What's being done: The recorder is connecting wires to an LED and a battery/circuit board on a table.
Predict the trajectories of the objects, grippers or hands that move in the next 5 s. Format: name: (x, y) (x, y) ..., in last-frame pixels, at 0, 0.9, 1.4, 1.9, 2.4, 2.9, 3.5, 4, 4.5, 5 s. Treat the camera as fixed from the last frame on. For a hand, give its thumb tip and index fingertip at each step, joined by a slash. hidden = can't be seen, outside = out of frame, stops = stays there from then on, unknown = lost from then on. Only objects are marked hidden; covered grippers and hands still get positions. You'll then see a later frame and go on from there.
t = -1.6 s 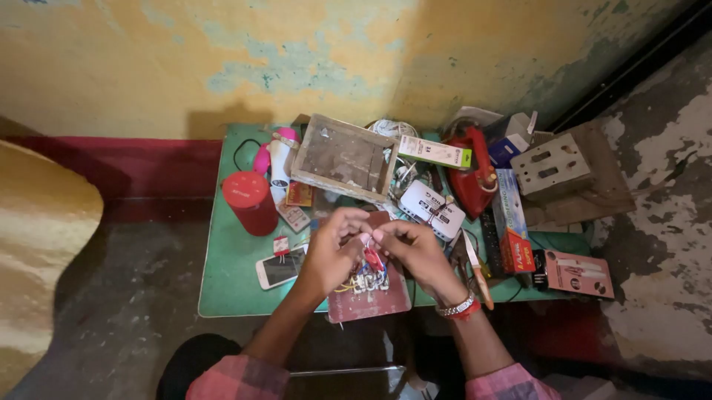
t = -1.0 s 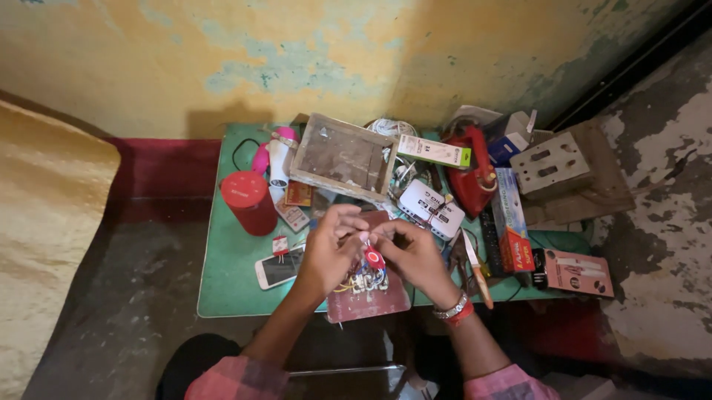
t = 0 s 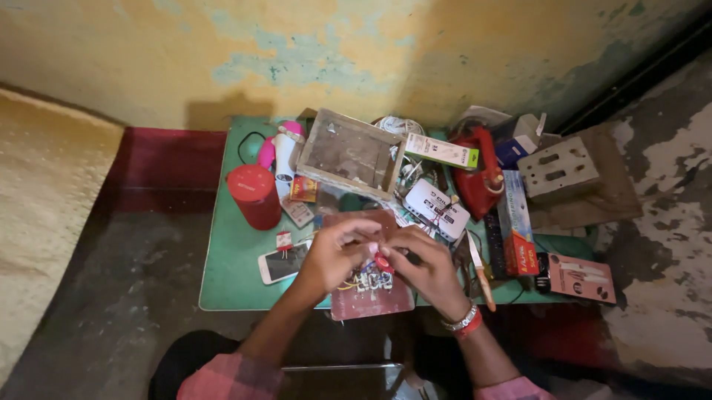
left hand: (374, 249)/(377, 231) (377, 249)/(382, 240) (377, 249)/(382, 240) (375, 251)/(381, 240) (375, 250)/(381, 240) (373, 251)/(379, 241) (373, 253)/(376, 242) (371, 251)/(372, 248) stops

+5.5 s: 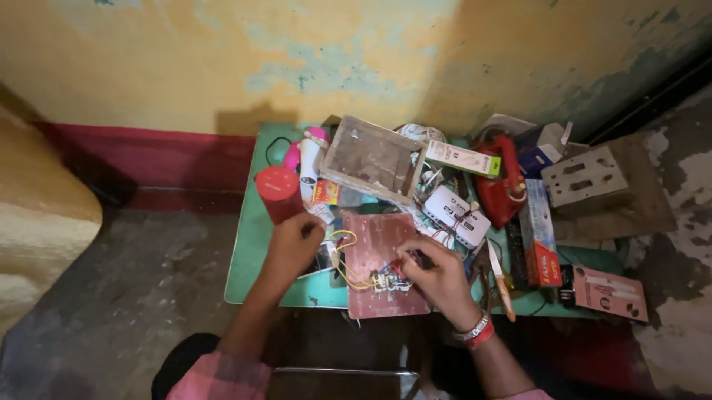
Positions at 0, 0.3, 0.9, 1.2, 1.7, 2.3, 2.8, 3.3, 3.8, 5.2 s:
reddish-brown circuit board panel: (384, 266) (384, 266) (381, 266) (382, 266) (383, 266) (382, 266) (380, 242) (384, 235) stops
red square LED module: (398, 268) (402, 268) (406, 262) (410, 257) (404, 261) (399, 268) (407, 244) (412, 232) stops
yellow wire leads: (338, 261) (338, 261) (339, 263) (345, 259) (336, 265) (341, 267) (339, 239) (341, 230) (345, 230) (343, 238)
left hand: (321, 227)/(321, 225) (318, 242)/(319, 239) (337, 259)/(336, 246) (342, 259)/(347, 239) (340, 243)/(341, 237) (356, 259)/(352, 253) (349, 234)/(350, 228) (343, 233)/(346, 219) (338, 205)/(340, 205) (338, 224)/(345, 208)
right hand: (406, 260)/(404, 248) (407, 257)/(405, 245) (411, 249)/(408, 242) (423, 243)/(420, 235) (411, 244)/(407, 238) (407, 252)/(403, 246) (417, 227)/(414, 223) (423, 214)/(419, 210) (422, 212)/(416, 211) (362, 262)/(357, 245)

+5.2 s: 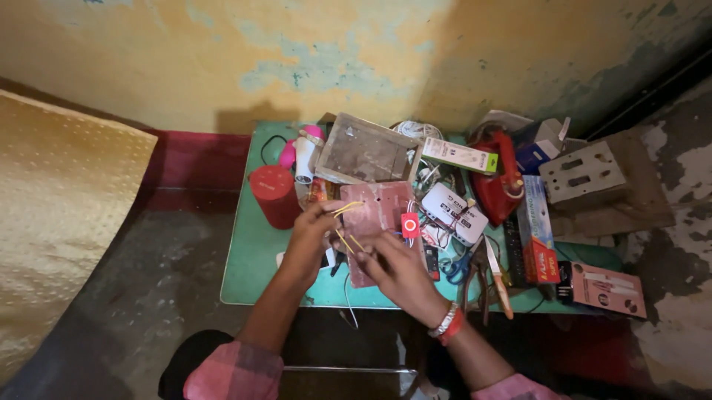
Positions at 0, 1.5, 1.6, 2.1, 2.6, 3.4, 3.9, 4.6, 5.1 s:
yellow wire leads: (342, 234) (375, 263) (375, 263) (373, 266) (368, 272) stops
left hand: (336, 221)/(344, 205) (366, 247)/(394, 238) (370, 246)/(393, 241) (365, 245)/(381, 232) (355, 248)/(364, 243) (374, 244)/(379, 243) (356, 243)/(369, 226) (366, 242)/(385, 225) (352, 217)/(364, 218)
right hand: (361, 259)/(356, 242) (427, 264)/(423, 260) (425, 264)/(421, 260) (423, 261)/(421, 255) stops

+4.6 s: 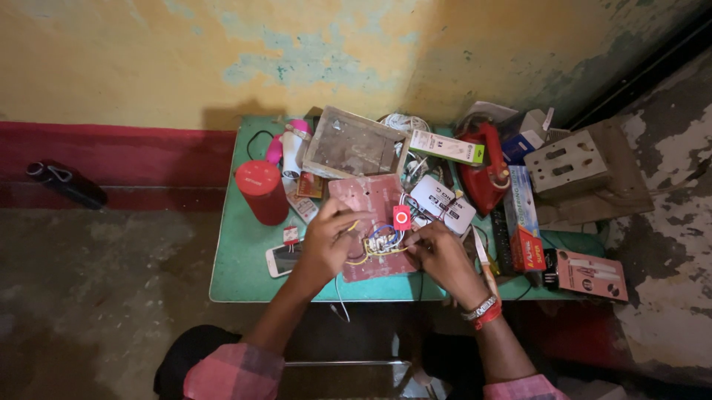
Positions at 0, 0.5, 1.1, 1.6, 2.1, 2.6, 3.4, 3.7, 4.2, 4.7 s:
yellow wire leads: (356, 262) (354, 263) (354, 263) (352, 264) (352, 265) (353, 268) (358, 266) (391, 256) (351, 263) (351, 262)
left hand: (353, 233)/(372, 216) (338, 209)/(350, 209) (349, 213)/(357, 211) (335, 208)/(339, 207) (336, 207)/(347, 211) (346, 208)/(354, 209) (365, 228)/(365, 230) (381, 247)/(389, 237) (338, 214)/(341, 215) (338, 226)/(338, 224)
right hand: (413, 248)/(410, 243) (414, 248)/(412, 243) (412, 249)/(412, 243) (412, 248)/(409, 243) (412, 247)/(410, 242) (412, 249)/(409, 242) (415, 255)/(415, 247) (425, 257)/(420, 250) (420, 257)/(418, 251) (414, 250)/(416, 249)

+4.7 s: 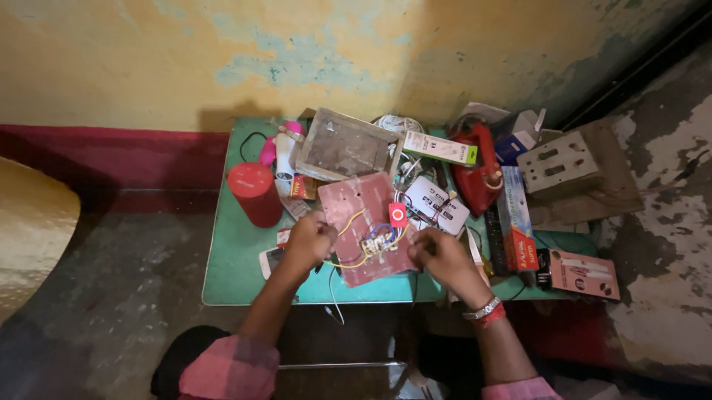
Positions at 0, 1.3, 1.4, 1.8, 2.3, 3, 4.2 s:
reddish-brown circuit board panel: (368, 229) (367, 217) (367, 217) (361, 211) stops
red square LED module: (397, 214) (386, 187) stops
yellow wire leads: (348, 264) (380, 258) (383, 256) (397, 231) (407, 231) (412, 248) (407, 254)
left hand: (335, 228)/(335, 227) (366, 237)/(365, 224) (369, 242)/(376, 227) (384, 273)/(404, 264) (375, 281)/(409, 266) (378, 276)/(403, 267) (386, 276)/(398, 269)
right hand: (411, 252)/(412, 251) (418, 207)/(409, 194) (420, 206)/(414, 196) (408, 212)/(404, 201) (433, 214)/(430, 211) (429, 241)/(426, 238) (415, 245)/(417, 241)

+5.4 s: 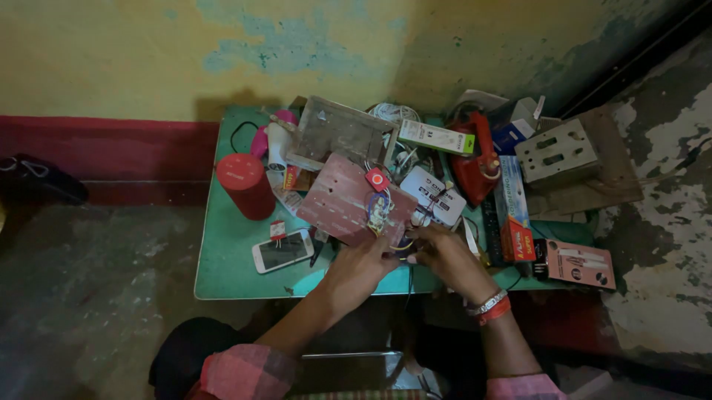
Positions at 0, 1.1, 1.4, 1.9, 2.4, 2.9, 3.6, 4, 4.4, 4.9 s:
left hand: (393, 265)/(387, 255) (389, 258)/(395, 245) (368, 264)/(388, 251) (388, 253)/(393, 244) (396, 245)/(399, 237) (402, 247)/(404, 235) (399, 250)/(403, 246) (402, 253)/(402, 250) (403, 256)/(403, 253) (403, 251)/(406, 246)
right hand: (410, 259)/(406, 234) (420, 246)/(409, 233) (432, 229)/(435, 219) (407, 256)/(402, 244) (402, 260)/(400, 251) (420, 254)/(415, 248) (418, 255)/(417, 250) stops

